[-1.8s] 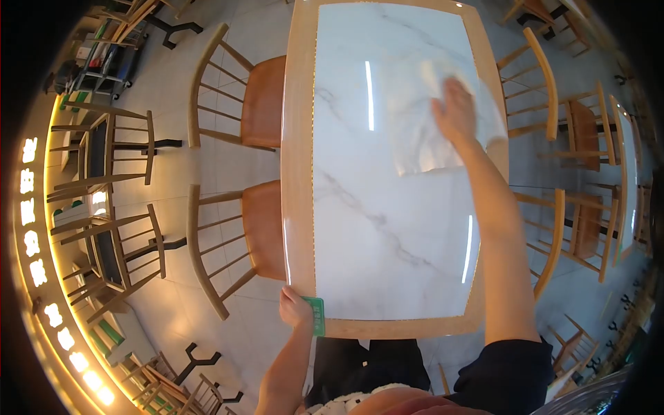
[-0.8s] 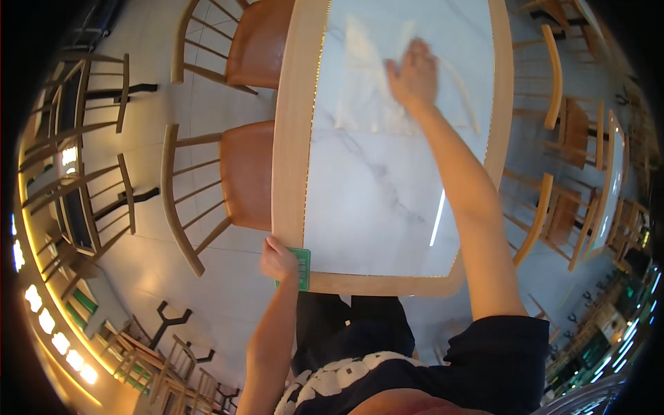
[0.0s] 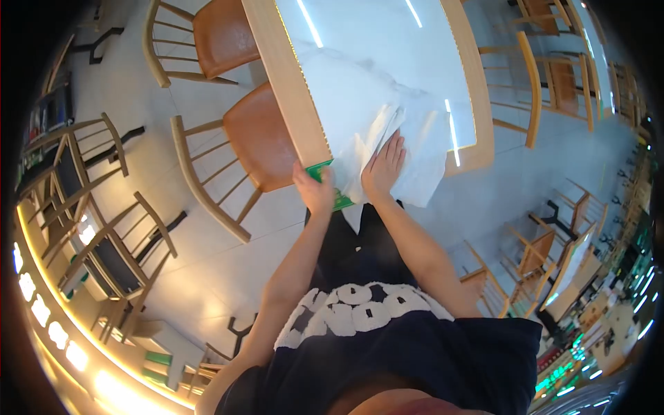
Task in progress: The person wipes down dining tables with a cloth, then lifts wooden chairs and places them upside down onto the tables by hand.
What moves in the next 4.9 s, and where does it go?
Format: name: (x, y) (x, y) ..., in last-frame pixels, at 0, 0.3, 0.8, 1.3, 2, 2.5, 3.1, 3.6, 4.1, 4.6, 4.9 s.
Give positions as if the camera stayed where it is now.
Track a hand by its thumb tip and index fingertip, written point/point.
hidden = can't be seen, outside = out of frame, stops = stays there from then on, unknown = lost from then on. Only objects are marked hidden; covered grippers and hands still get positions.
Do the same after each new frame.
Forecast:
white cloth: (392, 161) (379, 177) (462, 285) (440, 414) (443, 390) (420, 397) (414, 395) (392, 393) (393, 395) (417, 385) (425, 362)
left hand: (321, 167)/(306, 161) (333, 188)/(326, 177) (446, 332)/(453, 328) outside (424, 413)/(425, 413) (442, 402)/(442, 404) (412, 414)/(414, 414) (403, 411)/(396, 411) outside (432, 383)/(431, 380) (441, 355)/(442, 354)
right hand: (373, 155)/(394, 138) (366, 168)/(384, 151) unknown

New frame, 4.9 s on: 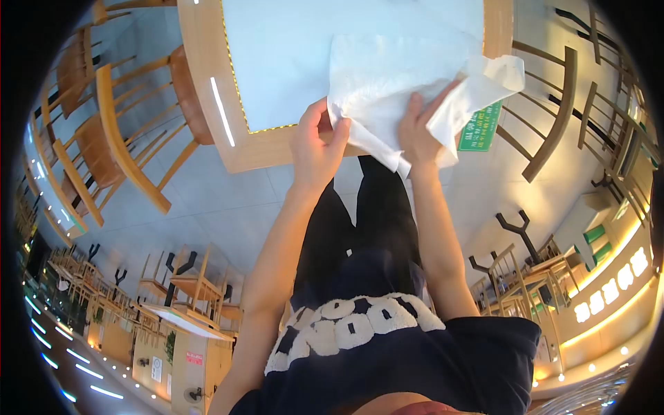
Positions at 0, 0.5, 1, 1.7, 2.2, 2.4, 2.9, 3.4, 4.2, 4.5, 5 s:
white cloth: (415, 95) (408, 104) (448, 86) (406, 76) (443, 66) (444, 128) (400, 96) (317, 96) (298, 110) (367, 88) (221, 33)
left hand: (343, 120)/(333, 97) (226, 96)/(199, 86) (214, 65)/(190, 68) (215, 64)/(189, 69) (216, 62)/(189, 68) (215, 64)/(190, 71) (216, 66)/(191, 71) (206, 78)/(184, 70) outside/(270, 414) (208, 414)/outside (198, 397)/(207, 404)
right hand: (413, 95)/(456, 84) (410, 84)/(457, 69) (442, 65)/(482, 58) (352, 98)/(365, 54) (403, 59)/(436, 29) (457, 115)/(492, 101) (364, 130)/(368, 88) (293, 141)/(278, 103) (297, 167)/(274, 140) (370, 102)/(360, 60) (210, 33)/(191, 8)

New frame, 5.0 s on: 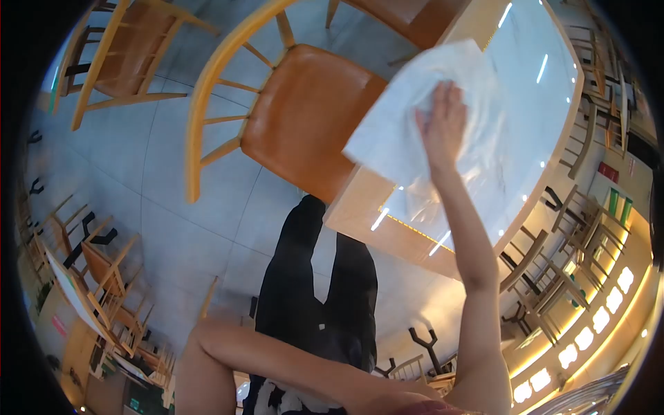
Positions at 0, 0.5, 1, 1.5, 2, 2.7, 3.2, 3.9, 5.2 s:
white cloth: (431, 124) (460, 149) (464, 223) (448, 209) (514, 142) (493, 234) (479, 173) (486, 102) (454, 114)
left hand: outside (375, 152)/(377, 144) (449, 71)/(417, 68) (450, 71)/(419, 73) (450, 73)/(415, 72) (449, 69)/(417, 68) (445, 68)/(416, 68) (437, 70)/(412, 76) (376, 52)/(394, 64)
right hand: (417, 109)/(439, 83) (469, 124)/(498, 119) (469, 199)/(480, 188) (448, 207)/(453, 193) (514, 121)/(529, 109) (493, 227)/(511, 212) (472, 185)/(474, 162) (460, 115)/(475, 81) (405, 114)/(420, 82)

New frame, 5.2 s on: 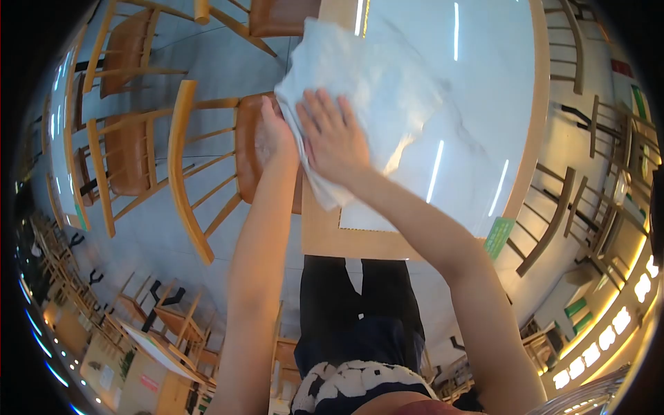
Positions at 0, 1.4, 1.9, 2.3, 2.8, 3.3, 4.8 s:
white cloth: (358, 109) (468, 202) (507, 193) (525, 126) (449, 2) (503, 70) (369, 215)
left hand: (263, 99)/(294, 90) (335, 85)/(317, 94) (330, 85)/(316, 100) (328, 84)/(316, 98) (327, 86)/(313, 98) (332, 82)/(313, 92) (195, 289)/(194, 279)
right hand: (307, 141)/(302, 105) (448, 216)/(465, 188) (518, 207)/(521, 223) (541, 120)/(548, 146) outside (497, 46)/(509, 33) (338, 196)/(380, 194)

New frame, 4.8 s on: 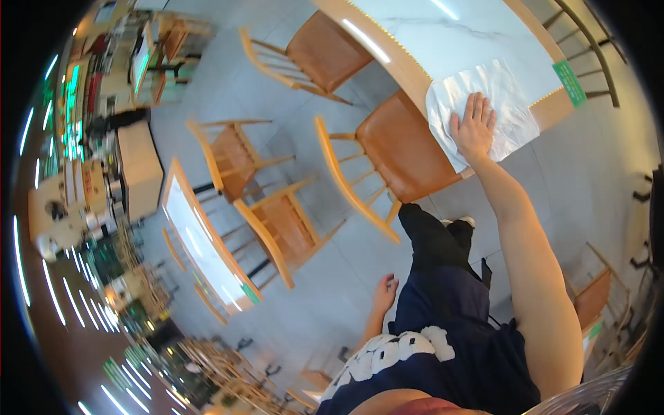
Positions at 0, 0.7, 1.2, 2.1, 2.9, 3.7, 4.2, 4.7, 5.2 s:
white cloth: (480, 112) (459, 91) (393, 48) (363, 2) outside outside outside outside outside
wooden chair with brown seat: (389, 156) (391, 151) (370, 142) (368, 125) stops
wooden chair with brown seat: (316, 57) (316, 57) (316, 57) (305, 49) (282, 25) (287, 34) stops
left hand: (396, 280)/(392, 275) (336, 135)/(320, 136) (333, 139)/(321, 132) (251, 33)/(244, 33) (251, 36)/(244, 29) (193, 37)/(197, 41) (211, 11)/(213, 15) outside outside
right hand: (457, 114)/(474, 95) (432, 89)/(455, 73) (369, 45)/(393, 30) (343, 2)/outside outside outside outside unknown

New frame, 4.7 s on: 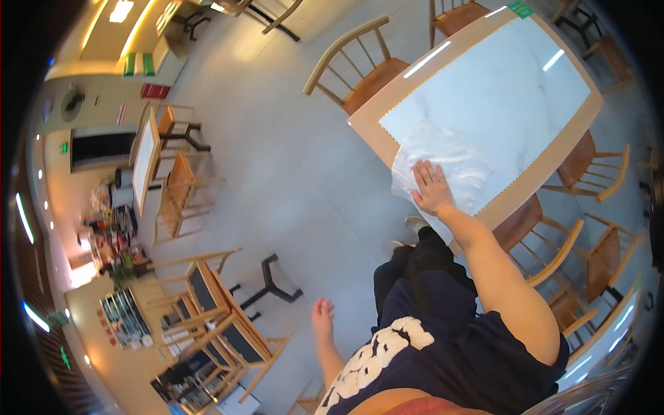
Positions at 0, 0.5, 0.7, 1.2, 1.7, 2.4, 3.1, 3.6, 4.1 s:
white cloth: (436, 176) (407, 146) (398, 144) (375, 120) (439, 61) (479, 104) (419, 133) (443, 222) (363, 297)
left hand: (323, 302)/(322, 298) (312, 296)/(314, 297) (277, 262)/(280, 264) (286, 219)/(290, 222) (303, 121)/(303, 126) (301, 153)/(301, 160) (312, 151)/(311, 155) (320, 149)/(320, 151) (266, 218)/(268, 220)

